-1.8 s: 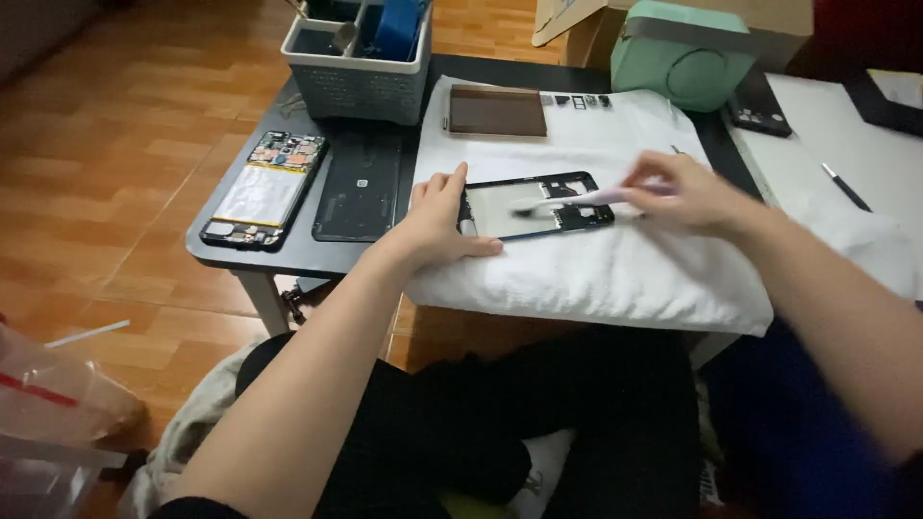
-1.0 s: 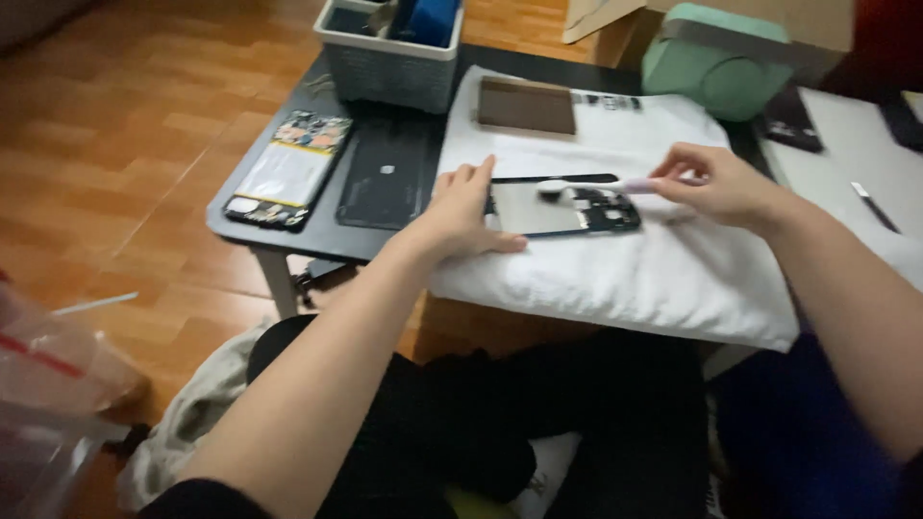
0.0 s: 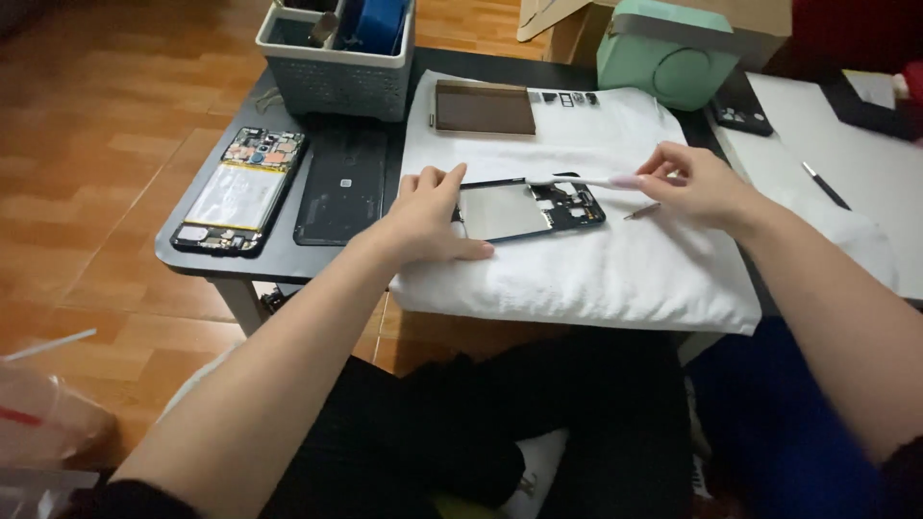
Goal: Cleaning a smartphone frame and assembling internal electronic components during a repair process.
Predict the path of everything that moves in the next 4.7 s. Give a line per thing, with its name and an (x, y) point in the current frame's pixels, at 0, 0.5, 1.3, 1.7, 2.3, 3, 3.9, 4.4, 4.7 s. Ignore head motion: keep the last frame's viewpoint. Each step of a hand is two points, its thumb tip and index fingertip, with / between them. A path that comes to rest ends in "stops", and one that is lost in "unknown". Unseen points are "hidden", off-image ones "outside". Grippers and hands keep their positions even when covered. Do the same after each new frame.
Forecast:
white and pink toothbrush: (606, 182) (599, 179) (635, 205) (648, 205) (637, 232) (645, 226) (645, 185) (601, 198) (614, 184)
left hand: (491, 255)/(459, 167) (565, 232)/(514, 175) (564, 227)/(515, 173) (562, 229)/(515, 173) (568, 227)/(517, 173) (535, 184)/(515, 178) (530, 183)/(515, 178) stops
right hand: (631, 185)/(631, 178) (626, 183)/(630, 178) (669, 214)/(673, 208) (690, 210)/(698, 208) (666, 242)/(671, 236) (671, 237)/(675, 231) (679, 188)/(690, 185) (621, 205)/(629, 199) (647, 195)/(659, 193)

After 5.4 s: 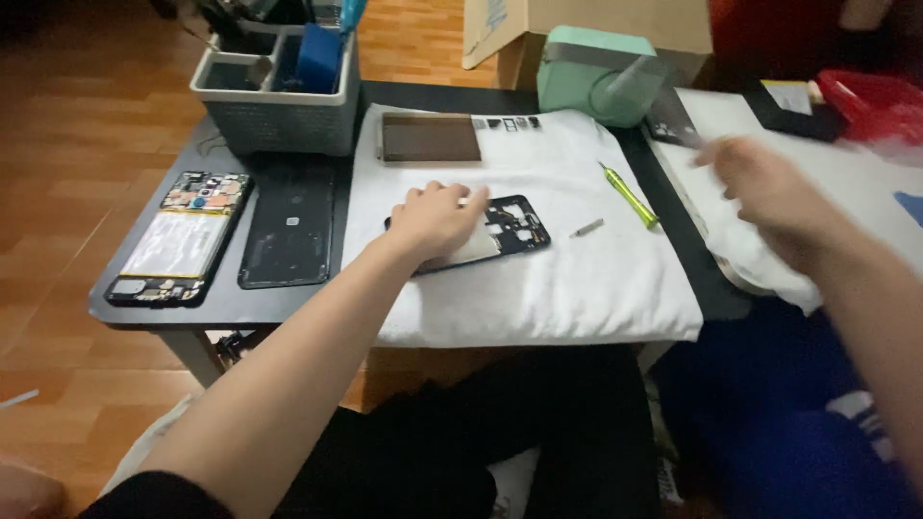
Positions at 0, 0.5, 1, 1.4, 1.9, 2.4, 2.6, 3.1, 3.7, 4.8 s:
black smartphone frame: (479, 234) (488, 229) (487, 231) (487, 223) (488, 221) (486, 223) (488, 222) (485, 224) (458, 233) (458, 233)
white and pink toothbrush: (671, 123) (795, 59) (757, 93) (753, 100) stops
silver screwdriver bit: (587, 228) (587, 228) (587, 228) (587, 228) (585, 196) (592, 196) (594, 197) (600, 197) (607, 201) (607, 201)
white tissue: (779, 274) (779, 274) (779, 274) (779, 274) (779, 274) (779, 274) (779, 274) (779, 274) (798, 269) (744, 226)
left hand: (484, 189)/(469, 193) (529, 258)/(499, 183) (516, 260)/(505, 173) (509, 254)/(499, 179) (507, 223)/(489, 189) (502, 221)/(491, 189) (500, 222)/(486, 189) (521, 248)/(485, 183) (552, 179)/(535, 167) (527, 128)/(531, 122)
right hand: (722, 165)/(697, 170) (804, 19)/(814, 38) (696, 123)/(731, 120) (607, 205)/(598, 186) (588, 211)/(588, 207) (575, 185)/(568, 182) (621, 196)/(603, 169) (600, 205)/(600, 191) (706, 237)/(731, 227) (692, 246)/(704, 263)

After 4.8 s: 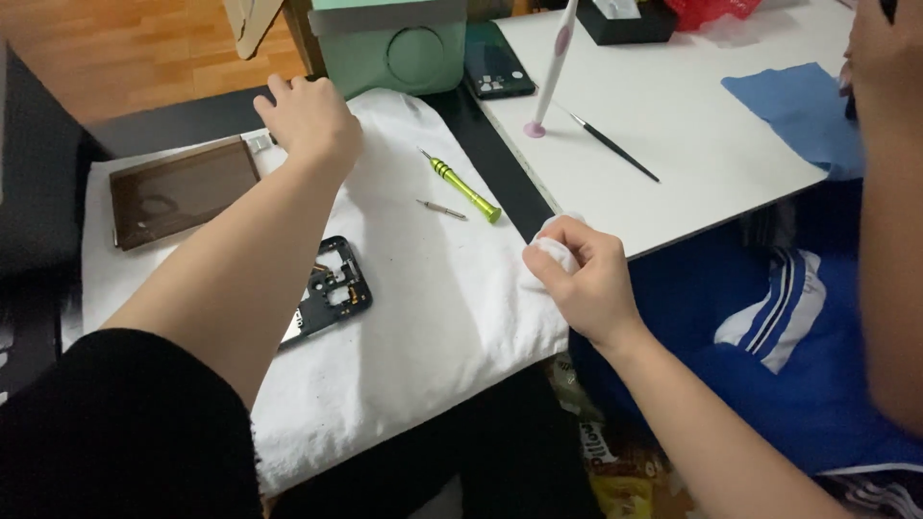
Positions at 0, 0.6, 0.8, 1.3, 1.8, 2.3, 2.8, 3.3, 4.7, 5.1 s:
white tissue: (555, 254) (550, 247) (543, 252) (421, 271) (385, 345) (380, 324) (409, 320) (403, 318) (410, 306) (415, 299)
small black camera module: hidden hidden (368, 113) (410, 210) (416, 238) (422, 268) (424, 280) stops
left hand: (329, 134)/(334, 124) (334, 161)/(351, 123) (352, 122)/(346, 104) (401, 191)/(391, 175) (409, 241)/(405, 227) (410, 262)/(415, 248) (410, 268)/(415, 255) stops
right hand: (531, 253)/(548, 271) (510, 245)/(517, 258) (509, 250)/(515, 257) (444, 218)/(455, 216) (393, 243)/(416, 245) (438, 277)/(433, 269) (423, 276)/(432, 271) (422, 281)/(428, 274) (431, 280)/(429, 277) (430, 278)/(430, 272)

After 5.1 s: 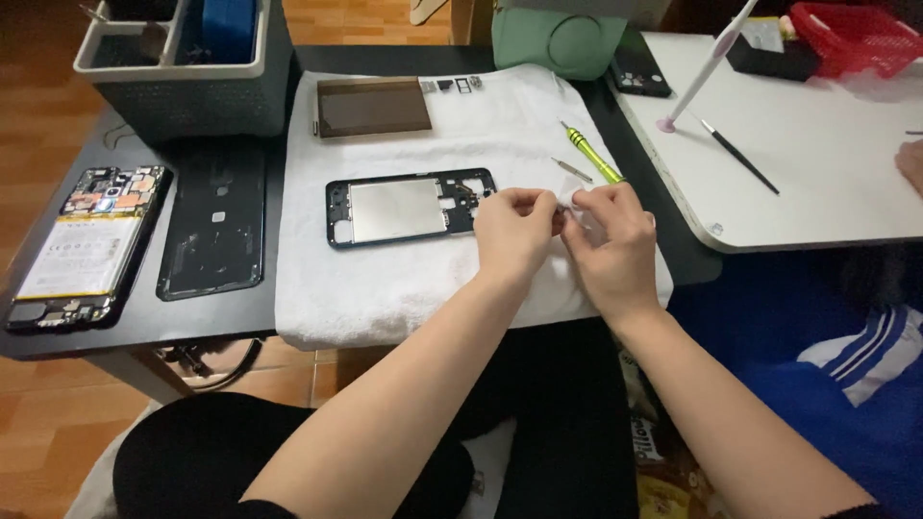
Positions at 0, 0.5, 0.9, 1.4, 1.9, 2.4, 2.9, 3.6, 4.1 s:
white tissue: (577, 206) (578, 206) (582, 204) (718, 183) (730, 188) stops
small black camera module: (561, 213) (562, 213) (562, 205) (558, 198) (551, 198) (518, 191) (505, 183) (508, 193) (503, 196)
left hand: (546, 202)/(549, 200) (550, 203)/(550, 201) (548, 198)/(552, 200) (546, 187)/(549, 197) (541, 195)/(544, 189) (502, 189)/(507, 188) (464, 189)/(435, 130) (449, 243)/(427, 145) (451, 243)/(426, 147)
right hand: (566, 214)/(569, 208) (570, 214)/(574, 209) (580, 212)/(582, 213) (710, 166)/(741, 161) (560, 214)/(568, 183) (514, 213)/(522, 188) (513, 206)/(514, 188) (518, 212)/(514, 192) (510, 215)/(507, 196)

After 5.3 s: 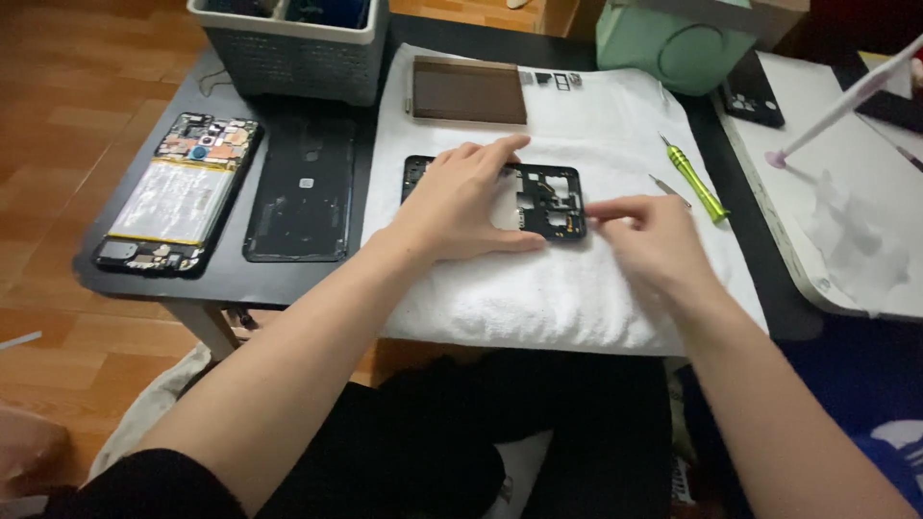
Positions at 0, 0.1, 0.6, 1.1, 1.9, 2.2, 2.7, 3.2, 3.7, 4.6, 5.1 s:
black smartphone frame: (506, 199) (503, 199) (502, 191) (511, 212) (479, 239) (482, 241) (487, 235) (537, 229) (526, 237) (518, 241) (517, 241)
small silver metal bracket: (575, 81) (575, 81) (575, 81) (575, 81) (577, 105) (578, 118) (549, 160) stops
left hand: (541, 246)/(528, 136) (540, 246)/(526, 139) (547, 233)/(525, 128) (557, 211)/(508, 124) (470, 149)/(492, 156) (472, 148)/(487, 159) (470, 152)/(482, 150) (484, 147)/(498, 151) (477, 159)/(509, 163) (482, 153)/(503, 166) (481, 151)/(503, 162)
right hand: (601, 232)/(579, 212) (630, 226)/(607, 205) (590, 208)/(580, 201) (589, 86)/(577, 79) (591, 101)/(597, 89) (588, 126)/(577, 105) (552, 170)/(548, 150) (555, 170)/(549, 144) (556, 166)/(563, 151) (548, 175)/(545, 152) (552, 169)/(547, 148)

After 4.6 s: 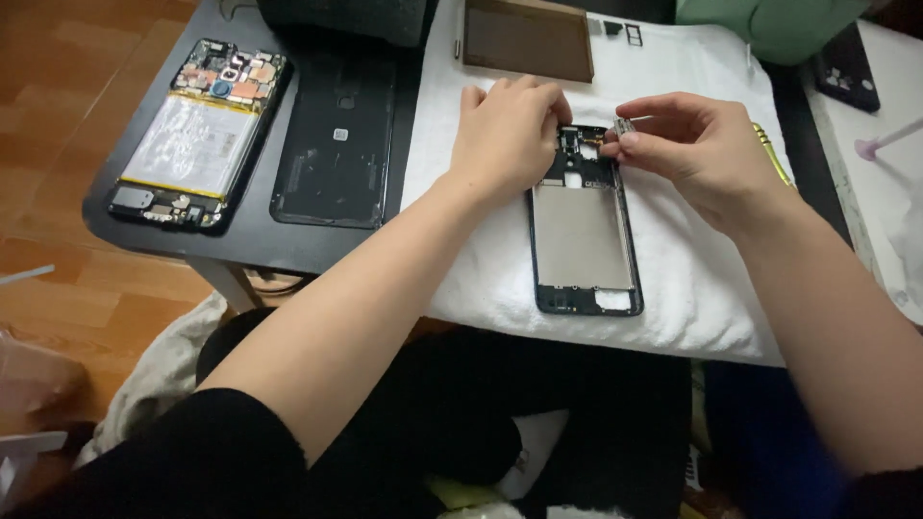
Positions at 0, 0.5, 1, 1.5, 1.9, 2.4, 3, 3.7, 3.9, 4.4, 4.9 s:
small silver metal bracket: (623, 127) (627, 124) (593, 143) (583, 147) stops
right hand: (620, 145)/(617, 118) (625, 139)/(621, 113) (602, 143)/(604, 144) (597, 142)/(602, 146) (592, 141)/(595, 146) (597, 143)/(594, 144) (591, 148)/(593, 150) (583, 148)/(600, 157) (592, 145)/(600, 158) (591, 147)/(592, 159) (591, 143)/(592, 149)

